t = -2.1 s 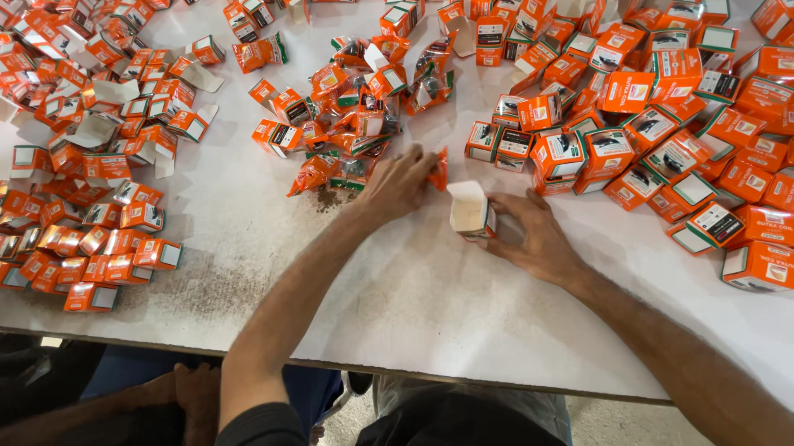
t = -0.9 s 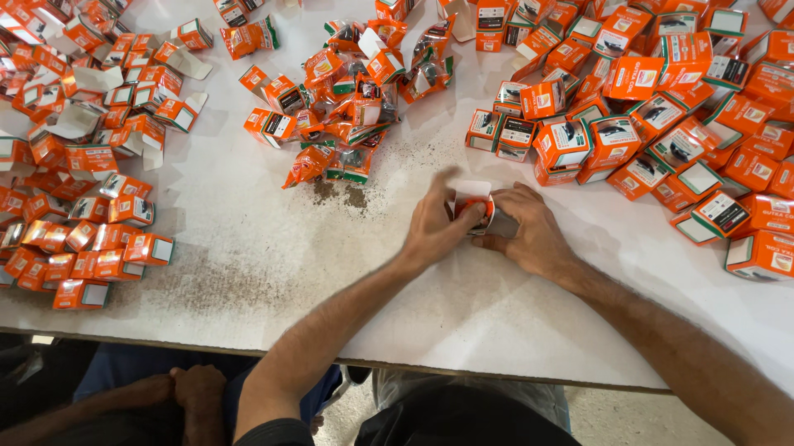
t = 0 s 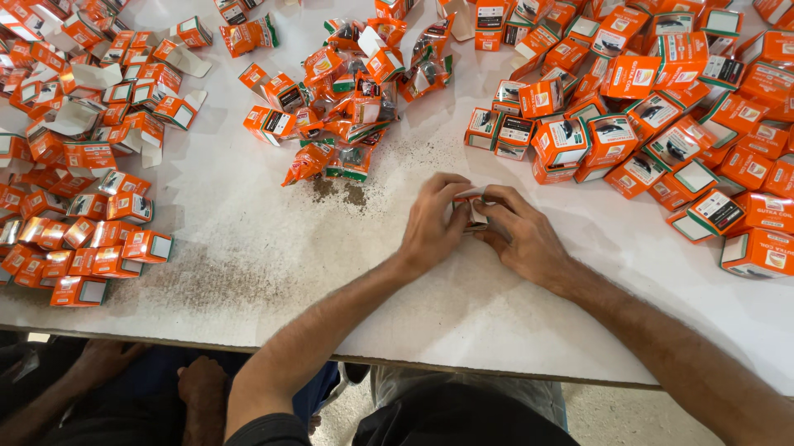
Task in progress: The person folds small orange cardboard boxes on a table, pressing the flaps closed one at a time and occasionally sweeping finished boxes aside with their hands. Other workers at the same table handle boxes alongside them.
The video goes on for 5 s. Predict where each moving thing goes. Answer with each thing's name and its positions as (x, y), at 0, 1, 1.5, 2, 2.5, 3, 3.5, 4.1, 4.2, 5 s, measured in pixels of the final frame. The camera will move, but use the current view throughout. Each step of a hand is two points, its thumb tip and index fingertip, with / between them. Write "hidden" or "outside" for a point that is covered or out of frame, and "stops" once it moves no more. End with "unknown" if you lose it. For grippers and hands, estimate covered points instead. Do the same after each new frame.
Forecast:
small orange cardboard box: (471, 211) (386, 164) (440, 31) stops
small orange cardboard box: hidden hidden hidden (416, 96) (420, 170) (403, 155) (413, 167) stops
orange plastic packet: (424, 77) (424, 77) (424, 77) (424, 77) (377, 35) (364, 111) (412, 164) (417, 165) (417, 166) hidden
left hand: (463, 201)/(466, 184) (405, 193)/(401, 181) outside (426, 100)/(420, 70) (400, 48)/(396, 20) (371, 135)/(357, 118) (415, 188)/(419, 158) (414, 158)/(417, 148) (416, 156)/(419, 145) (416, 180)/(419, 154)
right hand: (476, 237)/(474, 205) (416, 196)/(411, 174) (414, 188)/(425, 147) (401, 181)/(435, 116) (416, 193)/(426, 155) (414, 182)/(420, 143) (424, 187)/(424, 146) (420, 188)/(439, 145) (422, 190)/(432, 148) (428, 189)/(439, 159)

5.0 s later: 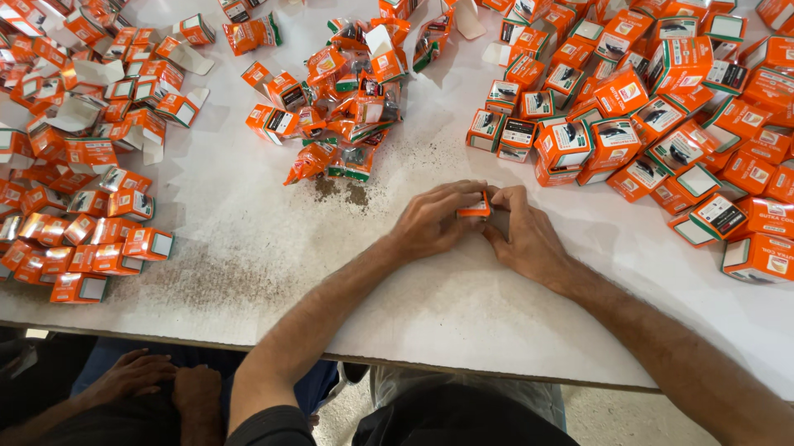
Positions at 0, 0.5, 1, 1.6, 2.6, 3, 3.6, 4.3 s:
small orange cardboard box: (474, 206) (474, 207) (468, 203) (501, 114) (519, 110) stops
small orange cardboard box: hidden hidden hidden hidden (472, 205) (461, 220) (470, 207) (481, 200)
orange plastic packet: (432, 42) (432, 42) (432, 42) (432, 42) (432, 42) (423, 36) (429, 147) (481, 198)
left hand: (475, 223)/(480, 195) (470, 227)/(473, 212) (465, 226)/(455, 204) (500, 111)/(502, 97) (437, 191)/(441, 184) (447, 56)/(454, 8) (430, 161)/(422, 138) (479, 220)/(479, 185)
right hand: (482, 229)/(497, 198) (482, 231)/(485, 206) (478, 229)/(484, 206) (481, 211)/(522, 165) (469, 228)/(506, 165) (457, 239)/(464, 193) (467, 233)/(471, 201) (479, 230)/(480, 194)

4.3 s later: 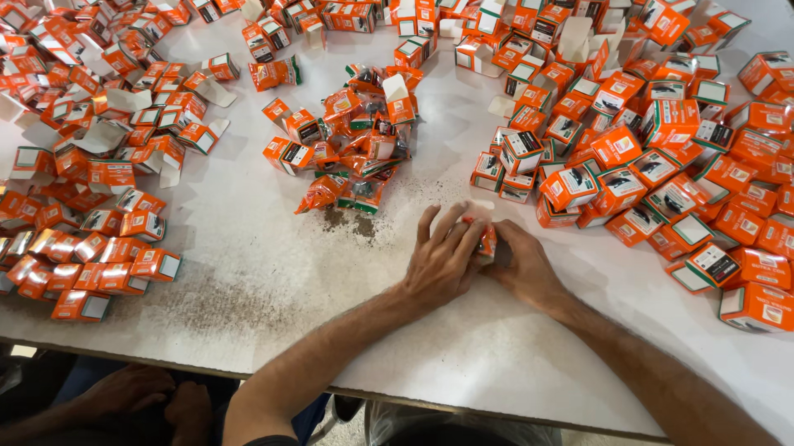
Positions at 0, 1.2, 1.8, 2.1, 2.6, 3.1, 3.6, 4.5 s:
small orange cardboard box: (481, 238) (471, 242) (483, 243) (488, 242) (483, 243) (537, 151) (567, 144) (567, 144)
small orange cardboard box: hidden hidden hidden hidden hidden hidden (534, 97) (469, 240)
left hand: (479, 257)/(480, 223) (457, 235)/(474, 230) (473, 260)/(486, 234) (477, 252)/(477, 240) (478, 273)/(478, 256) (542, 162)/(541, 138) (543, 83)/(537, 63) (378, 194)/(369, 180)
right hand: (479, 267)/(481, 231) (472, 266)/(476, 232) (482, 263)/(502, 232) (480, 263)/(506, 235) (479, 264)/(500, 233) (478, 249)/(523, 196) (474, 251)/(503, 202) (475, 260)/(477, 220)

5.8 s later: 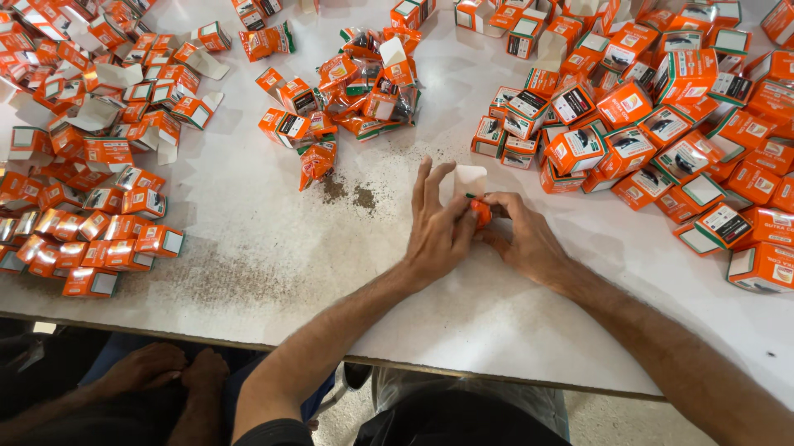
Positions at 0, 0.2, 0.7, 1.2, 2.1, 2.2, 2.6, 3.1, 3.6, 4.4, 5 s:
small orange cardboard box: (476, 211) (471, 209) (468, 210) (473, 214) (471, 215) (471, 212) (561, 41) hidden hidden hidden hidden
small orange cardboard box: hidden hidden hidden hidden hidden hidden hidden (535, 61) (489, 194) (469, 214) (475, 217)
orange plastic packet: (316, 162) (316, 162) (316, 162) (316, 162) (316, 162) (316, 162) (316, 162) (316, 162) (316, 162) (391, 192) (475, 215)
left hand: (468, 215)/(473, 197) (465, 213)/(444, 172) (468, 212)/(461, 201) (468, 203)/(475, 185) (467, 237)/(467, 218) (474, 232)/(471, 204) (564, 38)/(576, 14) (526, 78)/(548, 24) (478, 243)/(498, 190) (397, 202)/(399, 184) (472, 236)/(472, 208)
right hand: (478, 236)/(488, 198) (477, 236)/(490, 197) (482, 236)/(475, 199) (479, 234)/(478, 208) (481, 237)/(485, 216) (481, 233)/(492, 206) (484, 220)/(509, 180) (472, 228)/(492, 183) (478, 235)/(499, 166) (471, 242)/(473, 203) (472, 245)/(472, 206)

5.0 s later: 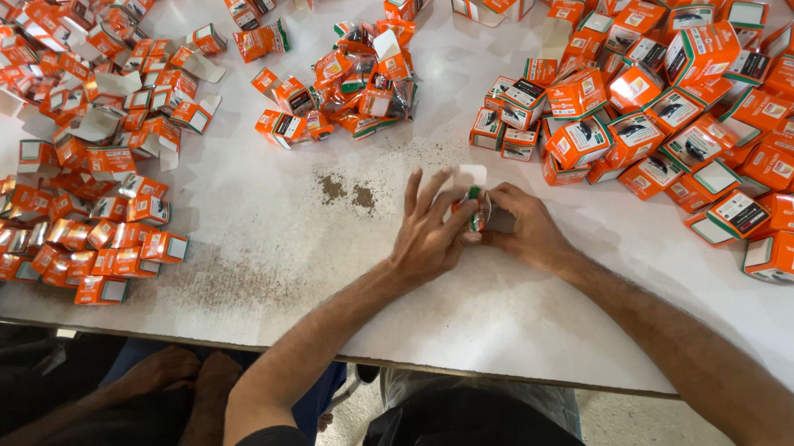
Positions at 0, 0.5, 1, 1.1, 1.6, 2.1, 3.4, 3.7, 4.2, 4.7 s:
small orange cardboard box: hidden hidden hidden hidden hidden hidden outside (487, 60) (465, 207) (467, 209)
small orange box with open flap: (393, 64) (393, 64) (393, 64) (393, 64) (393, 64) (393, 64) (393, 64) (393, 64) (394, 43) (426, 71)
orange plastic packet: (370, 121) (370, 121) (370, 121) (370, 121) (370, 121) (370, 121) (370, 121) (367, 117) (363, 111) (379, 168)
left hand: (474, 232)/(473, 203) (473, 200)/(449, 170) (457, 197)/(460, 197) (461, 202)/(465, 194) (460, 199)/(463, 186) (474, 228)/(476, 211) (519, 13)/outside (435, 55)/(443, 49) (388, 121)/(375, 93) (389, 195)/(386, 167)
right hand: (474, 241)/(474, 200) (476, 238)/(487, 186) (482, 237)/(478, 197) (483, 236)/(477, 200) (479, 236)/(478, 201) (481, 237)/(485, 201) (472, 230)/(484, 186) (469, 227)/(502, 174) (468, 232)/(474, 189) (466, 236)/(473, 190)

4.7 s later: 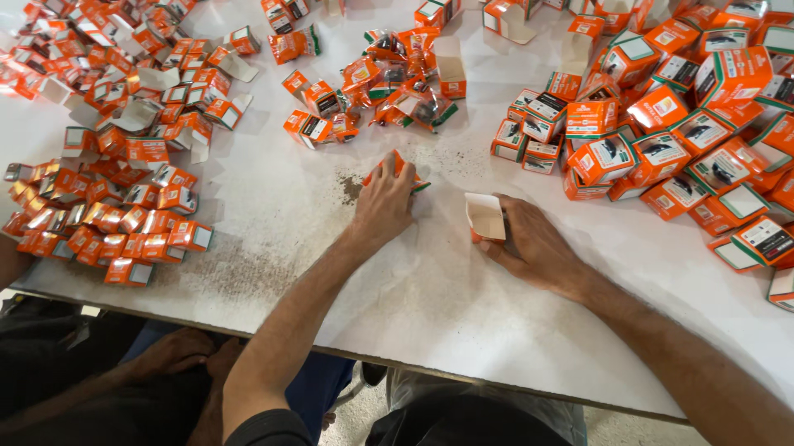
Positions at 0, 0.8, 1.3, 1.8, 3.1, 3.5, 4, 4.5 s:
small orange cardboard box: (485, 219) (492, 220) (498, 217) (495, 216) (491, 223) (597, 141) hidden hidden
small orange box with open flap: (452, 77) (452, 77) (452, 77) (452, 77) (452, 77) (452, 77) (454, 78) (487, 84)
orange plastic packet: (399, 173) (488, 211) (491, 220) hidden hidden hidden hidden hidden
left hand: (407, 201)/(406, 172) (475, 235)/(497, 212) (503, 216)/(496, 198) (491, 214)/(491, 200) (487, 244)/(478, 241) (468, 190)/(470, 173) (471, 95)/(479, 70) (491, 104)/(484, 85)
right hand: (482, 246)/(492, 201) (490, 252)/(497, 211) (494, 247)/(501, 211) (497, 246)/(501, 205) (494, 245)/(497, 230) (560, 178)/(579, 159) (510, 218)/(526, 174) (511, 222)/(516, 186)

